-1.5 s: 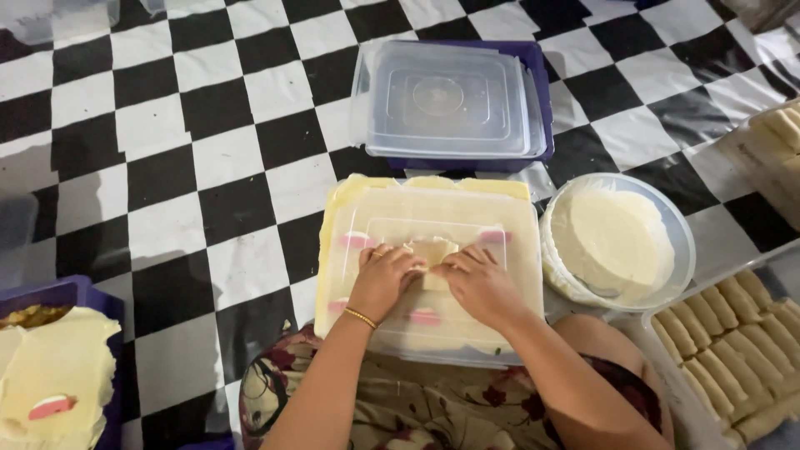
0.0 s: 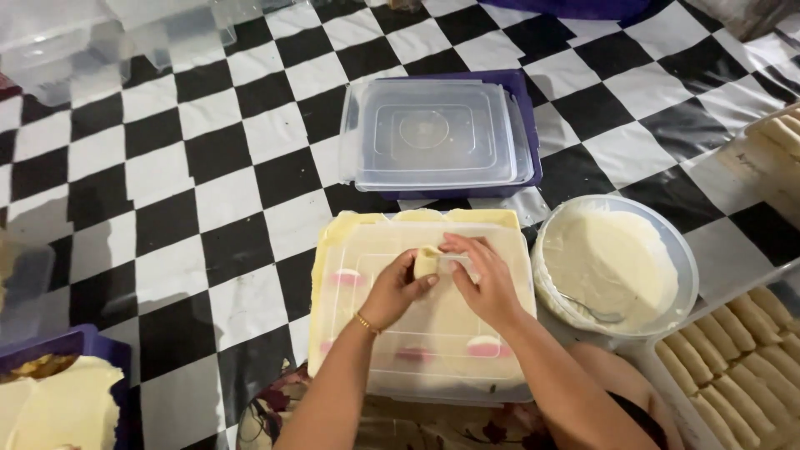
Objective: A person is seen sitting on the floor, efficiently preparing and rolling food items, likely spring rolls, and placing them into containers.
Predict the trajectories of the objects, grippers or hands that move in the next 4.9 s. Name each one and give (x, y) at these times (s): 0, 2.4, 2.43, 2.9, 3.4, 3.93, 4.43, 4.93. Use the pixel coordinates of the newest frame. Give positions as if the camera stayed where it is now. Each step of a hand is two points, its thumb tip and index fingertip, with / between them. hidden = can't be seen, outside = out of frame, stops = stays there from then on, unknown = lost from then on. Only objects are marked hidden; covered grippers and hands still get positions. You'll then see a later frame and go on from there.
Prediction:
clear plastic lid: (428, 312) (399, 325) (401, 318) (422, 307) (433, 277) (434, 203) (437, 133) (434, 139)
tray of wrappers with sausage and egg: (50, 413) (50, 413) (50, 413) (50, 413) (50, 413) (50, 413) (50, 413) outside
left hand: (431, 285)/(428, 258) (322, 376)/(314, 363) (314, 370)/(308, 358) (313, 353)/(306, 336) (326, 327)/(320, 304) (267, 313)/(277, 285) outside outside
right hand: (452, 265)/(442, 236) (768, 311)/(776, 307) (763, 305)/(772, 297) (530, 338)/(537, 317) (560, 327)/(562, 299) (549, 227)/(558, 217) (519, 135)/(515, 139) (520, 231)/(521, 216)

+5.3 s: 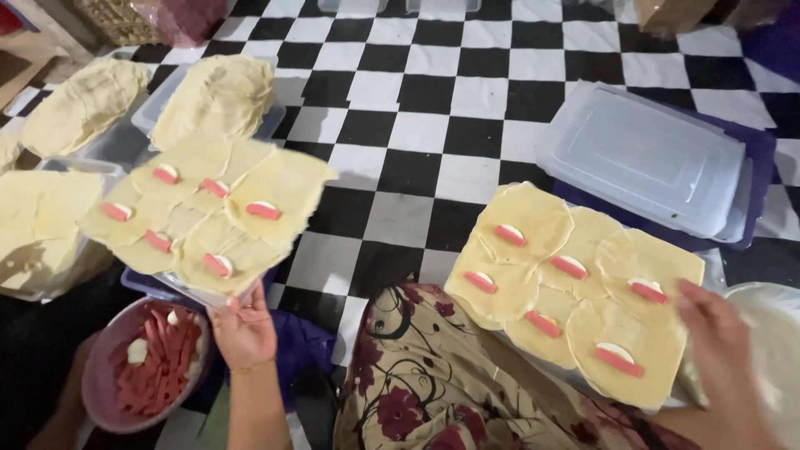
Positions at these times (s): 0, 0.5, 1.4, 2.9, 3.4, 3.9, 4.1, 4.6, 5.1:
tray of wrappers with sausage and egg: (204, 212) (568, 163) (585, 307) hidden hidden hidden (584, 319) stops
metal spoon: hidden hidden hidden (686, 382) (746, 411) outside outside outside outside
spring roll wrapper with filling: (179, 165) (562, 31) (538, 240) hidden hidden hidden (534, 269) (544, 264) (544, 264)
left hand: (237, 300)/(214, 276) (529, 342)/(510, 313) (474, 261)/(463, 282) unknown
right hand: (680, 305)/(679, 292) (705, 260)/(646, 255) (752, 345)/(747, 356) (703, 403)/(701, 398) (722, 395)/(721, 395) outside outside outside outside

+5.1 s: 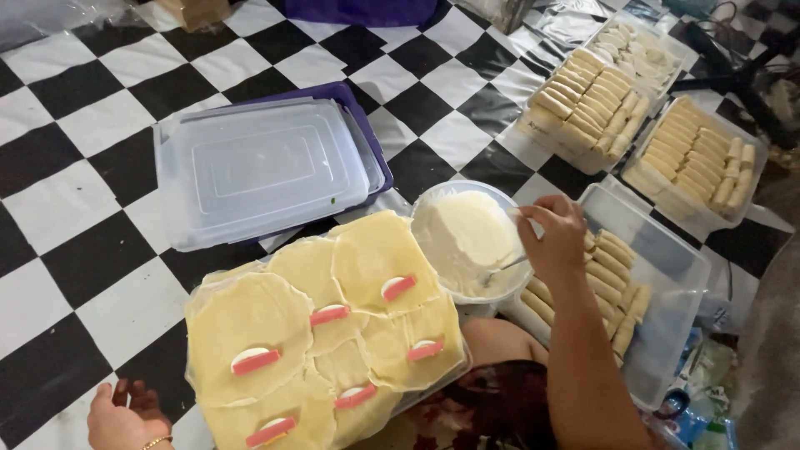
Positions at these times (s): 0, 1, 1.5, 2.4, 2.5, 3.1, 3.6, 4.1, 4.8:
metal spoon: (502, 269) (491, 264) (478, 253) (497, 288) (496, 288) (348, 318) (486, 263) (492, 290) (468, 245)
left hand: (100, 389)/(107, 385) (119, 377)/(126, 373) (118, 373)/(125, 365) (127, 369)/(132, 364) stops
right hand: (519, 220)/(518, 212) (510, 236)/(509, 235) (518, 249)/(509, 244) (534, 291)/(531, 283) (538, 292)/(536, 287) (397, 315)/(394, 311) (515, 264)/(513, 263) (534, 295)/(533, 287) (507, 264)/(506, 264)

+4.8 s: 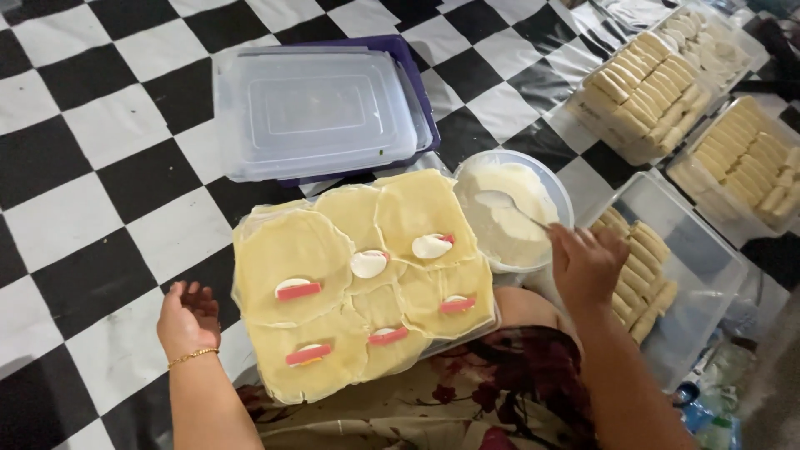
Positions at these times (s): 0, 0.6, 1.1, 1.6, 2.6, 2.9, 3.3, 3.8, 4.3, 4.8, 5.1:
metal spoon: (515, 210) (520, 256) (493, 290) (512, 242) (415, 330) (508, 234) (506, 238) (521, 258) (367, 261) (461, 186) (521, 261)
right hand: (549, 235)/(547, 235) (548, 263)/(547, 258) (547, 306)/(545, 298) (544, 246)/(541, 244) (476, 333)/(465, 326) (545, 254)/(545, 257) (529, 238)/(526, 248) (554, 268)/(555, 261) (422, 275)/(414, 269) (502, 210)/(500, 205) (546, 251)/(541, 258)

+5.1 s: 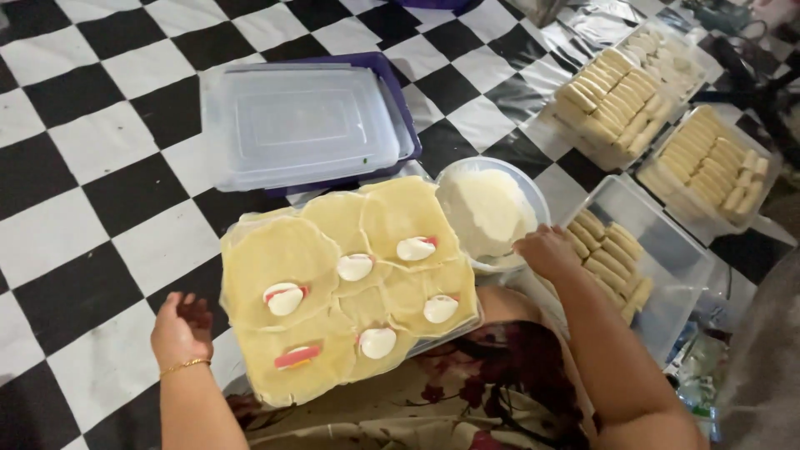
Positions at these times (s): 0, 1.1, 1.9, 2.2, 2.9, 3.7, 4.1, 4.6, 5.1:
metal spoon: (500, 255) (496, 244) (403, 247) (514, 210) (493, 239) stops
spring roll wrapper with filling: (280, 273) (280, 273) (280, 273) (281, 259) (284, 261) (279, 262) (277, 264) (268, 260) (298, 255)
left hand: (172, 293)/(175, 294) (172, 287)/(176, 287) (183, 277)/(189, 274) (263, 320)/(253, 306) (280, 314)/(269, 312) (263, 278)/(262, 281) (268, 279)/(258, 273) (237, 312)/(236, 303) (282, 288)/(291, 280)
right hand: (523, 244)/(519, 251) (529, 257)/(532, 251) (454, 266)/(448, 255) (542, 223)/(543, 221) (390, 258)/(377, 246) (318, 265)/(317, 266) (306, 266)/(299, 267) (289, 292)/(267, 281) (351, 277)/(348, 271)

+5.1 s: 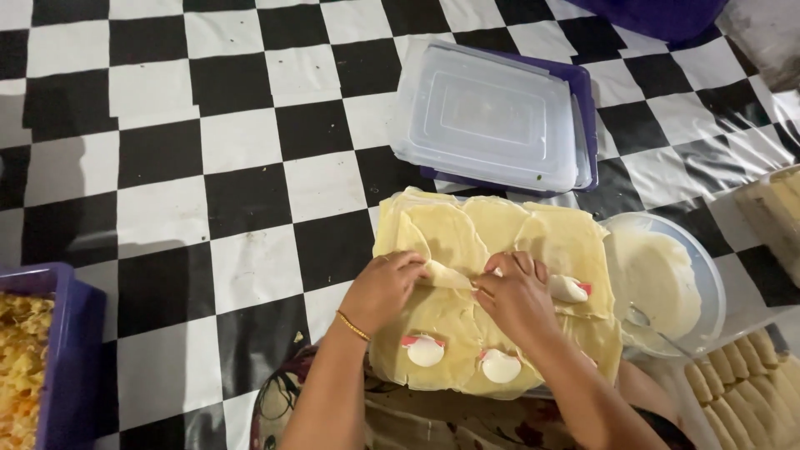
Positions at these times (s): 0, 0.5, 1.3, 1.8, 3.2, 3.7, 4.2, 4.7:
spring roll wrapper with filling: (440, 254) (432, 245) (430, 251) (426, 246) (426, 244) (435, 232) (439, 226) (441, 211)
left hand: (417, 278)/(425, 273) (430, 291)/(415, 257) (420, 291)/(417, 278) (413, 261)/(407, 249) (429, 246)/(416, 236) (418, 229)/(415, 229) (426, 238)/(422, 224) (429, 214)/(433, 207)
right hand: (478, 296)/(477, 289) (451, 270)/(448, 272) (454, 275)/(447, 272) (438, 244)/(443, 238) (444, 259)/(443, 252) (457, 238)/(454, 232) (452, 248)/(447, 225) (458, 214)/(457, 213)

